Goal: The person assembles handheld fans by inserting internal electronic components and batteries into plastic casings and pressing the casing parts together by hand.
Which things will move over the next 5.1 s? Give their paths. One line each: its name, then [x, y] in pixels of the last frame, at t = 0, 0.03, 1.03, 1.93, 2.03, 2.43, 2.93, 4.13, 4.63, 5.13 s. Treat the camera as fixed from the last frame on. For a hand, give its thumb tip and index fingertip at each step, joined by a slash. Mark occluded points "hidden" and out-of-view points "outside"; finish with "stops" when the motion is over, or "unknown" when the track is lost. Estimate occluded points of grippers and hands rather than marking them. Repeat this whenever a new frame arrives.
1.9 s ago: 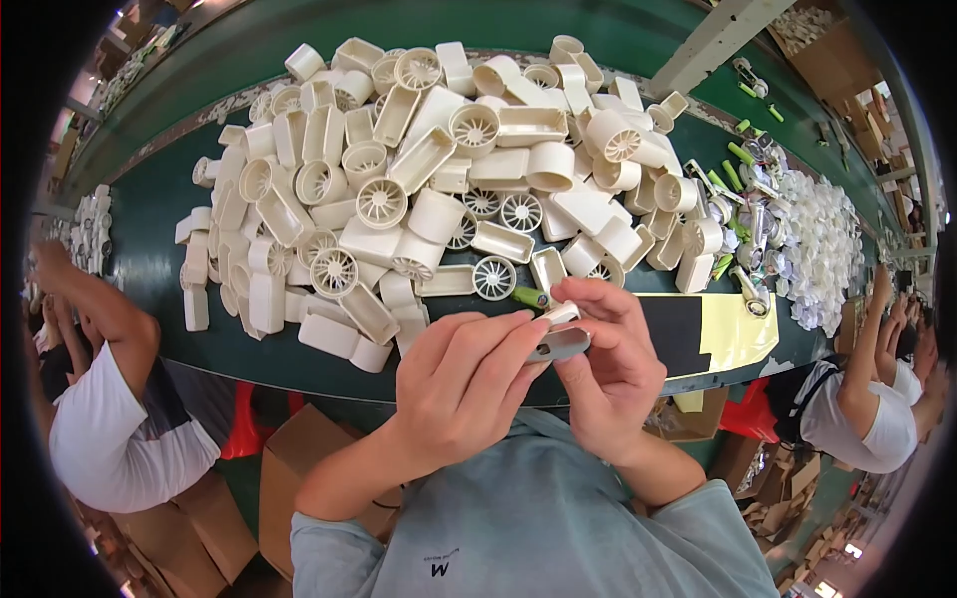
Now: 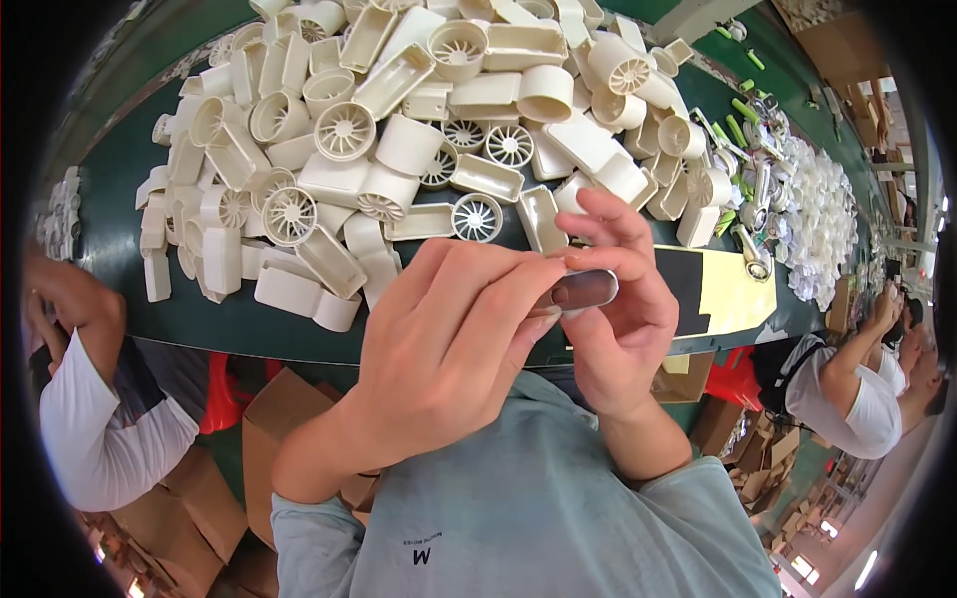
white fan front panel with chrome ring and wired green battery: [544, 309] [542, 308] [529, 334] [541, 362] [544, 364] [539, 360] [547, 319] [494, 350] [474, 356] [488, 335]
silver oval cover plate: [577, 292] [575, 290] [558, 317] [572, 352] [572, 356] [569, 351] [568, 339] [528, 339] [507, 345] [520, 339]
left hand: [531, 311]/[552, 261] [530, 311]/[550, 260] [523, 344]/[547, 294] [525, 372]/[544, 327] [525, 377]/[544, 331] [530, 374]/[544, 325] [531, 361]/[539, 314] [489, 360]/[517, 318] [477, 369]/[506, 325] [476, 357]/[512, 313]
right hand: [563, 310]/[566, 259] [562, 311]/[563, 259] [565, 333]/[590, 272] [569, 368]/[562, 322] [571, 368]/[563, 326] [571, 364]/[567, 327] [566, 355]/[566, 316] [546, 362]/[540, 301] [525, 370]/[518, 322] [528, 358]/[526, 312]

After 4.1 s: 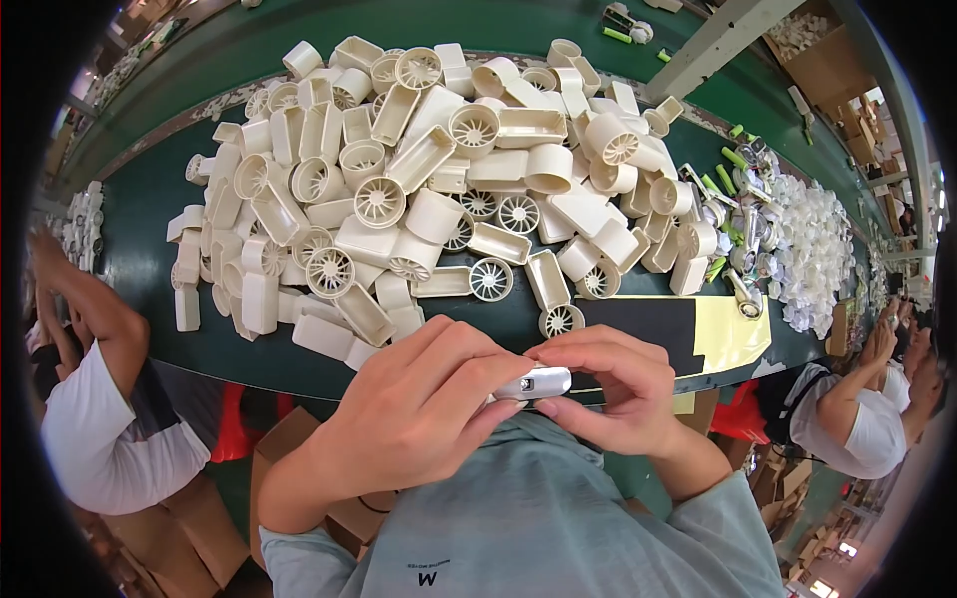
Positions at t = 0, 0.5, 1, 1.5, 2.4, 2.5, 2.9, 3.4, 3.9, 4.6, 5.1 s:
white fan front panel with chrome ring and wired green battery: [505, 392] [489, 397] [501, 379] [498, 393] [551, 403] [550, 404] [549, 397] [516, 407] [508, 411] [486, 421] [472, 419]
silver oval cover plate: [534, 383] [516, 388] [527, 382] [528, 380] [545, 425] [545, 426] [542, 421] [534, 414] [534, 404] [520, 411] [511, 409]
left hand: [501, 401]/[524, 365] [491, 407]/[516, 371] [491, 398]/[521, 361] [500, 397]/[521, 362] [510, 439]/[533, 399] [511, 441]/[534, 401] [508, 439]/[532, 401] [505, 434]/[523, 392] [501, 422]/[524, 383] [501, 433]/[518, 381] [489, 433]/[515, 375]
right hand: [549, 402]/[544, 352] [532, 409]/[526, 369] [534, 398]/[532, 360] [530, 398]/[535, 356] [531, 415]/[551, 420] [529, 410]/[553, 418] [527, 406]/[555, 427] [524, 403]/[548, 419] [532, 418]/[534, 394] [531, 427]/[517, 403] [528, 429]/[508, 397]

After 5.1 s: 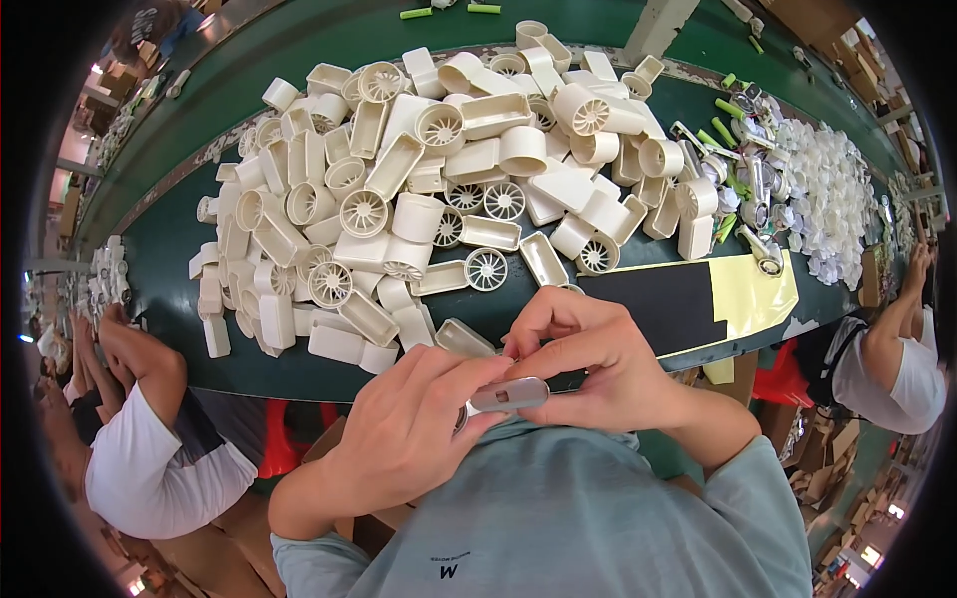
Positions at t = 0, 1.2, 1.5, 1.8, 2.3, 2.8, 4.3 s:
white fan front panel with chrome ring and wired green battery: [471, 407] [464, 400] [468, 405] [460, 406] [460, 406] [449, 400] [459, 356]
silver oval cover plate: [508, 395] [500, 390] [506, 393] [501, 396] [498, 396] [489, 386] [501, 342]
left hand: [494, 420]/[501, 360] [485, 417]/[491, 353] [490, 416]/[496, 359] [487, 421]/[493, 357] [482, 418]/[490, 360] [474, 410]/[479, 363] [477, 371]/[492, 318]
right hand: [531, 413]/[503, 383] [516, 402]/[500, 368] [521, 402]/[507, 372] [516, 406]/[497, 375] [513, 406]/[495, 379] [494, 404]/[483, 370] [506, 366]/[501, 327]

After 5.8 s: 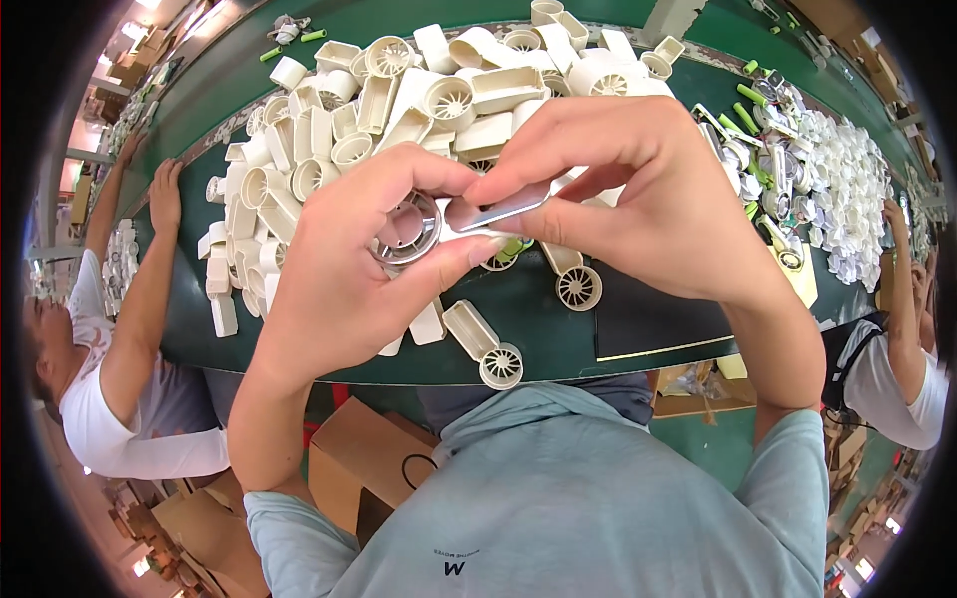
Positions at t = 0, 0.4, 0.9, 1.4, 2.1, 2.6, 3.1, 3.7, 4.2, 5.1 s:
white fan front panel with chrome ring and wired green battery: [449, 223] [442, 193] [434, 186] [438, 192] [415, 195] [433, 273] [418, 267] [428, 279] [446, 291] [469, 295]
silver oval cover plate: [498, 206] [499, 167] [493, 158] [495, 164] [478, 165] [486, 226] [484, 231] [499, 252] [499, 259] [511, 249]
left hand: [472, 255]/[471, 196] [480, 225]/[473, 162] [473, 227]/[457, 166] [478, 227]/[465, 169] [472, 223]/[434, 153] [451, 230]/[491, 209] [450, 229]/[476, 175] [455, 263]/[477, 210] [463, 267]/[473, 236] [493, 261]/[495, 237]
right hand: [526, 220]/[484, 200] [530, 180]/[480, 147] [524, 172]/[498, 126] [523, 177]/[501, 129] [516, 170]/[480, 122] [535, 213]/[478, 184] [548, 207]/[487, 180] [559, 238]/[531, 151] [528, 277]/[498, 240] [540, 264]/[522, 238]

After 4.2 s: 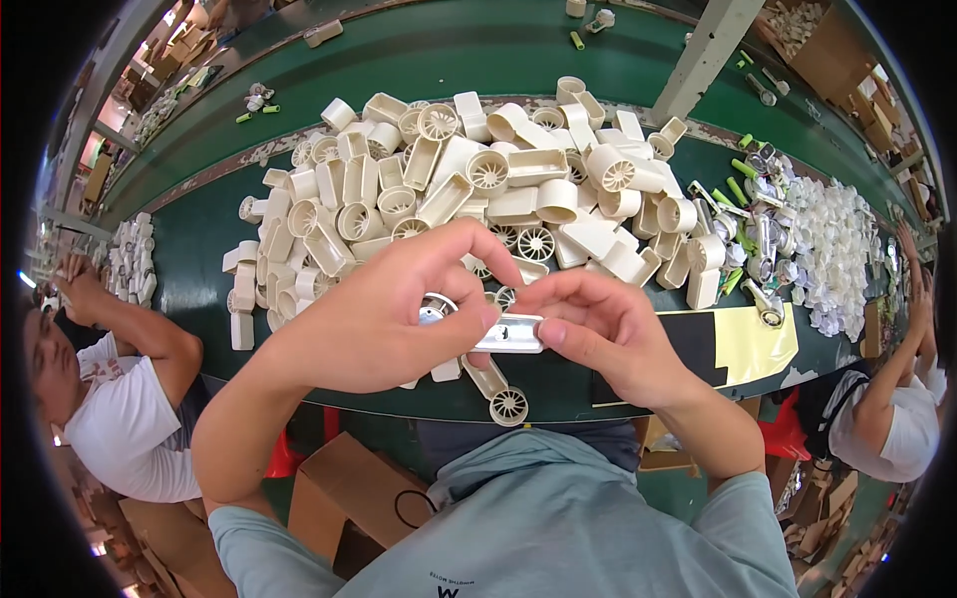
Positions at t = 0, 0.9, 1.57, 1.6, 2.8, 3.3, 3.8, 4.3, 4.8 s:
white fan front panel with chrome ring and wired green battery: [481, 332] [496, 338] [525, 346] [527, 346] [520, 367] [521, 369] [523, 372] [520, 369] [518, 382]
silver oval cover plate: [523, 311] [533, 304] [626, 313] [626, 317] [596, 356] [606, 360] stops
left hand: [502, 314]/[507, 291] [520, 312]/[520, 293] [535, 339]/[538, 325] [539, 339]/[542, 325] [527, 352]/[545, 332] [540, 375]/[545, 342] [536, 380]/[539, 348] [536, 373]/[537, 349] [534, 393]/[540, 354]
right hand: [546, 327]/[523, 296] [555, 317]/[542, 295] [636, 319]/[633, 298] [645, 318]/[639, 295] [557, 378]/[549, 354] [557, 379]/[552, 359] [560, 381]/[556, 337] [553, 382]/[544, 345] [552, 384]/[540, 358]

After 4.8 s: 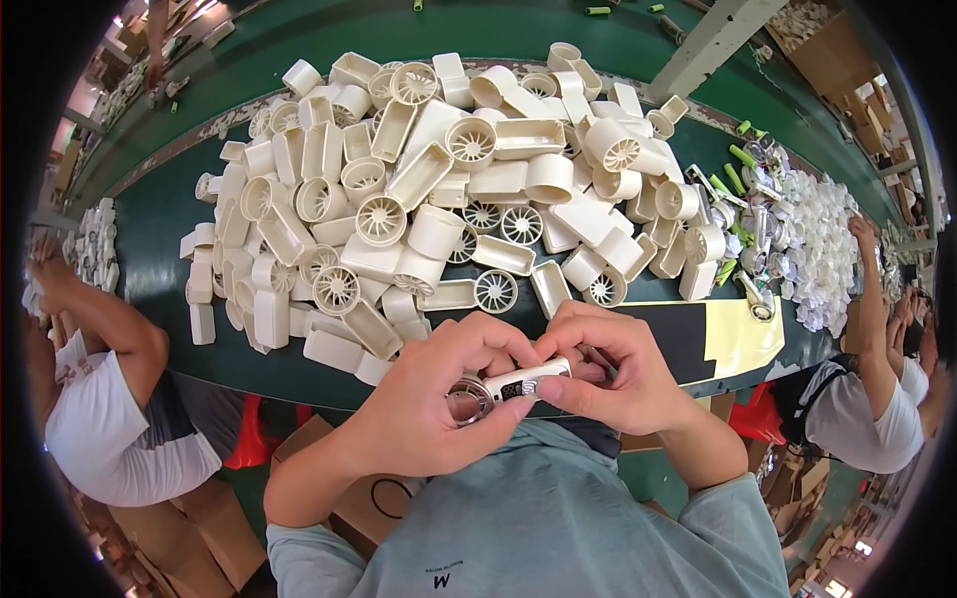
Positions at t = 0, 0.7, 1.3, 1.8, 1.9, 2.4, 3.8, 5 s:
silver oval cover plate: [601, 363] [611, 370] [609, 369] [597, 409] [591, 410] hidden [625, 357] [607, 358]
left hand: [524, 403]/[531, 359] [533, 410]/[539, 369] [534, 416]/[535, 375] [533, 420]/[529, 372] [532, 420]/[530, 369] [533, 422]/[530, 369] [523, 417]/[525, 387] [528, 408]/[519, 387]
right hand: [542, 389]/[530, 361] [557, 397]/[546, 371] [556, 399]/[543, 369] [557, 408]/[552, 388] [551, 408]/[545, 390] [551, 411]/[543, 391] [631, 350]/[606, 330] [609, 359]/[598, 336]

